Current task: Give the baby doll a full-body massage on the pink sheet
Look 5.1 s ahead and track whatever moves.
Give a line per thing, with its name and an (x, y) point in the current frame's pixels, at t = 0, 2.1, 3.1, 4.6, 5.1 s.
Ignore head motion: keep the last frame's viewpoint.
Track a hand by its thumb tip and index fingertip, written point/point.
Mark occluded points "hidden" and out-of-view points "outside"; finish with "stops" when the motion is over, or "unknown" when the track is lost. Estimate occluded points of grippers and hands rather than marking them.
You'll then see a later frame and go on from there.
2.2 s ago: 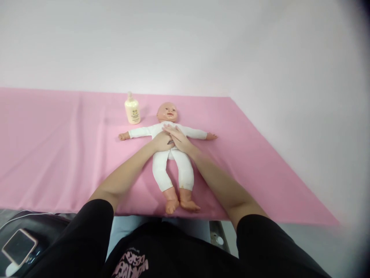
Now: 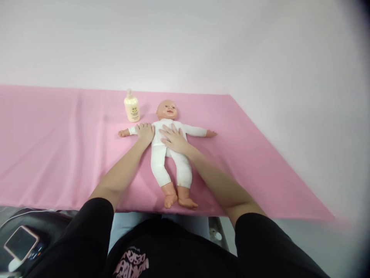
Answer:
left hand: (153, 126)/(151, 126) (174, 131)/(178, 127) (166, 127)/(170, 126) (152, 125)/(151, 125) (158, 127)/(159, 122)

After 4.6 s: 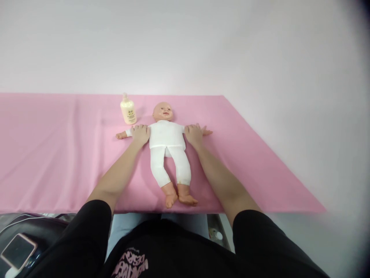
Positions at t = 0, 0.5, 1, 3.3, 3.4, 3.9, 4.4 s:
left hand: (148, 127)/(148, 128) (154, 129)/(155, 124) (154, 128)/(155, 124) (134, 121)/(125, 115) (137, 121)/(126, 114) (152, 131)/(158, 123) (130, 119)/(122, 114)
right hand: (186, 127)/(184, 128) (148, 159)/(145, 147) (156, 148)/(149, 147) (197, 125)/(208, 118) (194, 124)/(207, 114) (182, 130)/(178, 122) (201, 122)/(209, 114)

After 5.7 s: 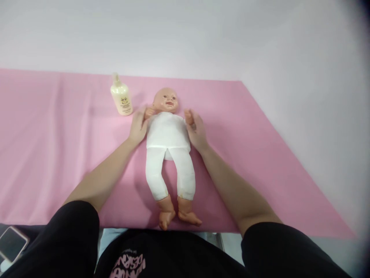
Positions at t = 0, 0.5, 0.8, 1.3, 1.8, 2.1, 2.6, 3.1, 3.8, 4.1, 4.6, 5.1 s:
left hand: (149, 119)/(147, 106) (133, 112)/(125, 101) (120, 110)/(114, 104) (157, 125)/(161, 116) (123, 111)/(118, 105) (142, 114)/(135, 102) (153, 121)/(151, 108) (123, 112)/(117, 106) (155, 125)/(160, 114) stops
right hand: (187, 123)/(188, 109) (200, 118)/(212, 104) (212, 117)/(222, 107) (180, 128)/(175, 118) (213, 117)/(222, 111) (195, 120)/(202, 105) (186, 123)/(187, 110) (213, 116)/(223, 106) (180, 127)/(176, 117) stops

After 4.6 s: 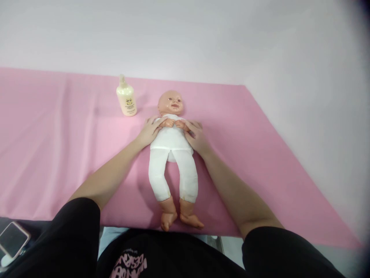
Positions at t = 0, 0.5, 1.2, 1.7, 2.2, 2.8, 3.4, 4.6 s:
left hand: (160, 127)/(166, 117) (160, 127)/(166, 117) (160, 124)/(162, 115) (127, 113)/(126, 106) unknown
right hand: (185, 131)/(180, 121) (185, 131)/(179, 121) (187, 127)/(188, 113) (215, 121)/(229, 109) (205, 120)/(216, 106) (186, 127)/(185, 116) (212, 122)/(223, 113) (209, 120)/(222, 107)

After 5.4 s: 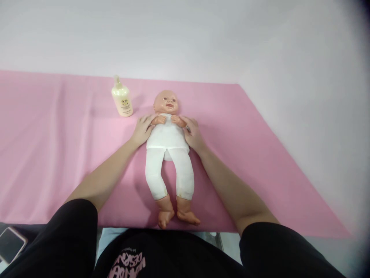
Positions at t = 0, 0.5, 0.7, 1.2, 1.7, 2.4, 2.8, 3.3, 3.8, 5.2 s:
left hand: (155, 123)/(156, 114) (131, 112)/(129, 107) (123, 114)/(124, 111) (153, 121)/(150, 112) (144, 116)/(141, 107) (134, 112)/(132, 105) (154, 123)/(154, 115) (131, 114)/(129, 106) (135, 113)/(131, 105) (141, 115)/(134, 105)
right hand: (183, 126)/(179, 117) (198, 120)/(208, 106) (205, 120)/(214, 110) (184, 125)/(183, 115) (188, 123)/(192, 109) (201, 118)/(207, 104) (183, 125)/(177, 115) (199, 119)/(205, 105) (199, 119)/(206, 106) (193, 120)/(203, 107)

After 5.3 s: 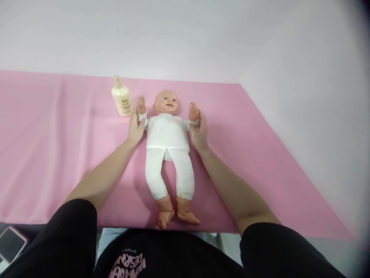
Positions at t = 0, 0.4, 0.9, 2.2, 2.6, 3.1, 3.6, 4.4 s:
left hand: (145, 117)/(140, 106) (149, 125)/(153, 113) (135, 112)/(131, 110) (134, 114)/(126, 101) (142, 117)/(134, 100) (155, 124)/(158, 114) (139, 113)/(130, 102) (148, 119)/(148, 107)
right hand: (189, 122)/(195, 108) (184, 126)/(180, 116) (197, 119)/(206, 107) (202, 119)/(214, 107) (196, 119)/(204, 105) (183, 127)/(179, 116) (197, 120)/(204, 105) (186, 126)/(185, 114)

